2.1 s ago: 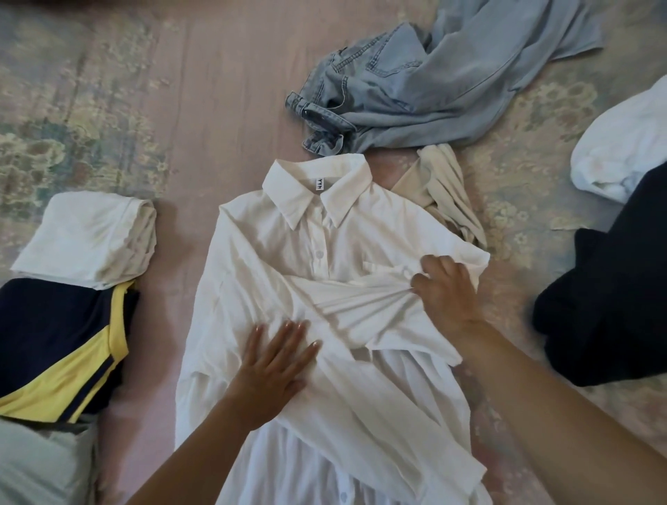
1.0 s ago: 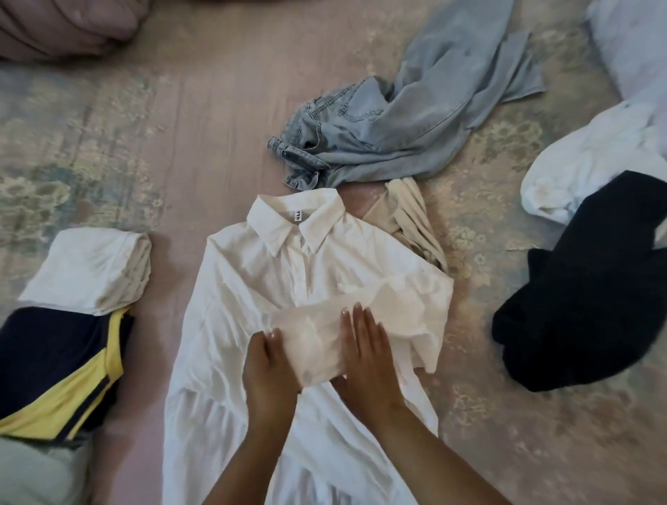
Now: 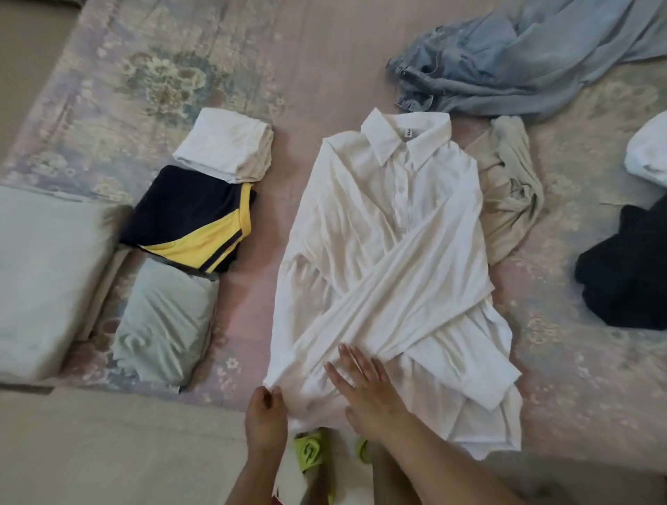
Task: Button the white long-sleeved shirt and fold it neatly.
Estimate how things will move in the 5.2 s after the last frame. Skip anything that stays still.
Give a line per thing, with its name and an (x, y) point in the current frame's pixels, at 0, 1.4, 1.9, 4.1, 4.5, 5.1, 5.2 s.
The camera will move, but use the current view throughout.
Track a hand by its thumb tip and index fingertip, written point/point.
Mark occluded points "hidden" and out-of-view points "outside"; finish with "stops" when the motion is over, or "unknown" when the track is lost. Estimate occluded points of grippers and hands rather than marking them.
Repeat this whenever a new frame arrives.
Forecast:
white long-sleeved shirt: (388, 286) (387, 291) (388, 305) hidden hidden hidden hidden
left hand: (269, 389)/(278, 400) (259, 402)/(262, 409) (262, 417)/(255, 415) unknown
right hand: (353, 396)/(327, 354) (486, 433)/(511, 417) (515, 447)/(516, 452) unknown

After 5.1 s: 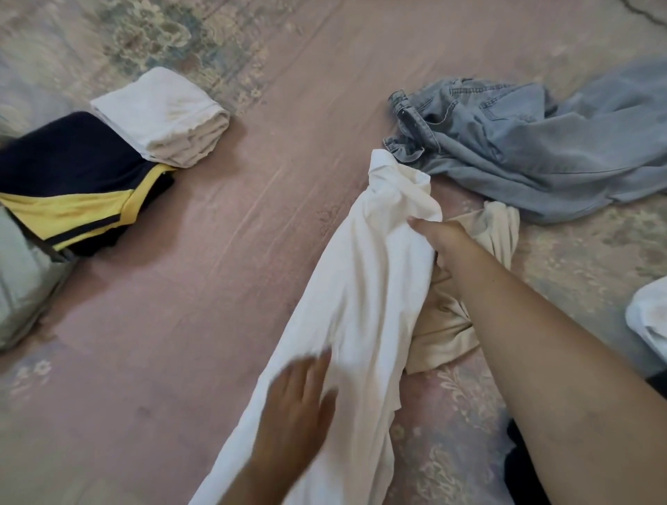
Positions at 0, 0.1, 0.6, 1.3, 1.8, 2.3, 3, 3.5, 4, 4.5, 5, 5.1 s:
white long-sleeved shirt: hidden hidden (355, 322) (331, 210) (333, 182) (328, 172) (330, 224) (322, 240) (319, 247) (303, 252) (303, 246) (306, 244)

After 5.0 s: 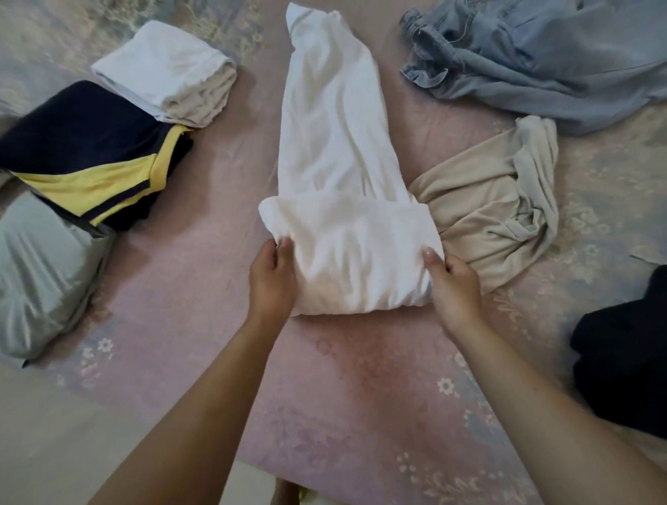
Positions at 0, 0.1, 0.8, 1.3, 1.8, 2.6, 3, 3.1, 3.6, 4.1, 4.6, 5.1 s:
white long-sleeved shirt: (342, 187) (344, 186) (343, 183) (339, 248) (347, 251) (349, 262) (351, 268) (350, 270) (343, 266) (341, 225) (342, 183) (342, 176)
left hand: (282, 241)/(289, 262) (291, 241)/(291, 266) (299, 304)/(331, 258) (329, 313)/(332, 274) (345, 240)/(336, 208) (338, 239)/(324, 219) (352, 215)/(337, 178) (349, 221)/(332, 182) (318, 396)/(312, 334) (270, 253)/(272, 237) (269, 163)/(275, 166) (296, 146)/(277, 118)
right hand: (423, 252)/(415, 268) (422, 257)/(416, 266) (410, 298)/(381, 258) (367, 336)/(369, 298) (351, 141)/(367, 108) (375, 191)/(341, 179) (357, 161)/(342, 146) (347, 156)/(335, 137) (366, 384)/(357, 316) (411, 261)/(407, 248) (402, 182)/(401, 181) (376, 154)/(394, 117)

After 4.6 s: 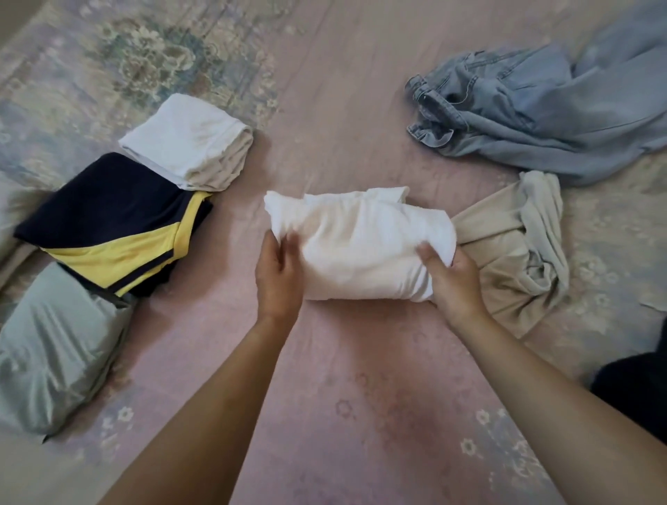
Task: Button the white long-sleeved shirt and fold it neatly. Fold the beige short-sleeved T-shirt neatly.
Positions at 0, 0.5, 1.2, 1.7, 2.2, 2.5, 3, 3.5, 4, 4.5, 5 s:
white long-sleeved shirt: (360, 247) (358, 244) (359, 252) (354, 253) (290, 290) (207, 223) (194, 192) (190, 235) (189, 256) (137, 238) (137, 238)
left hand: (290, 232)/(294, 233) (314, 211)/(295, 184) (351, 318)/(341, 251) (314, 294)/(346, 259) (162, 418)/(230, 344) outside/(24, 214) outside/(32, 148) (34, 214)/(61, 166) (118, 208)/(136, 181) (320, 273)/(326, 232) (384, 290)/(358, 263)
right hand: (417, 244)/(415, 240) (390, 216)/(406, 181) (364, 326)/(371, 252) (385, 295)/(364, 264) (329, 383)/(281, 295) (136, 258)/(112, 193) (90, 215)/(95, 183) (82, 246)/(114, 199) (119, 236)/(170, 204) (415, 306)/(450, 281) (467, 325)/(476, 293)

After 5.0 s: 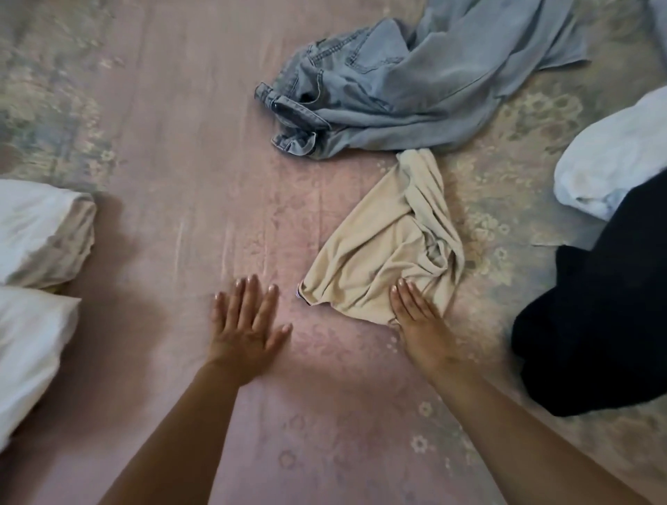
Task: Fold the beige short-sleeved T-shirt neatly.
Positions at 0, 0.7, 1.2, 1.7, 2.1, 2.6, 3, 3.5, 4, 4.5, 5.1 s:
beige short-sleeved T-shirt: (391, 245) (455, 333) hidden hidden hidden hidden hidden hidden hidden hidden hidden
left hand: (293, 323)/(268, 296) (271, 268)/(253, 187) unknown
right hand: (390, 322)/(391, 286) (575, 224)/(622, 299) unknown

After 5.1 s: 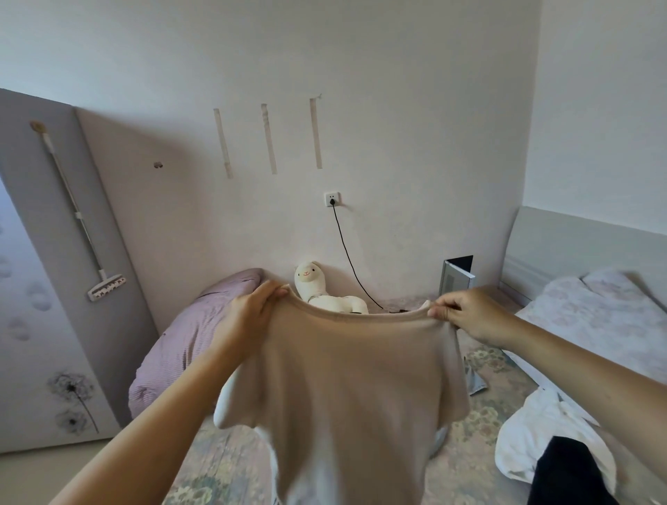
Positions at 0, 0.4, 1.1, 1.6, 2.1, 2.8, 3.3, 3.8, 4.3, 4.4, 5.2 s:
beige short-sleeved T-shirt: (349, 401) (352, 394) (350, 388) (355, 396) (384, 405) (366, 405) (342, 385) (335, 386) (331, 395) (321, 395) (309, 408)
left hand: (273, 290)/(284, 289) (288, 293)/(277, 312) (281, 296)/(288, 297) (316, 285)/(317, 304) (341, 283)/(357, 318) (361, 322)/(364, 320) (348, 291)/(339, 296) (341, 296)/(348, 307) (313, 300)/(328, 317) (328, 308)/(324, 328) (283, 319)/(289, 330)
right hand: (423, 310)/(424, 317) (426, 289)/(421, 300) (413, 273)/(410, 286) (375, 282)/(383, 295) (339, 329)/(357, 329) (364, 322)/(379, 305) (384, 379)/(394, 367) (361, 377)/(365, 364) (371, 385)/(380, 387) (375, 395)/(385, 395) (379, 379)/(384, 379)

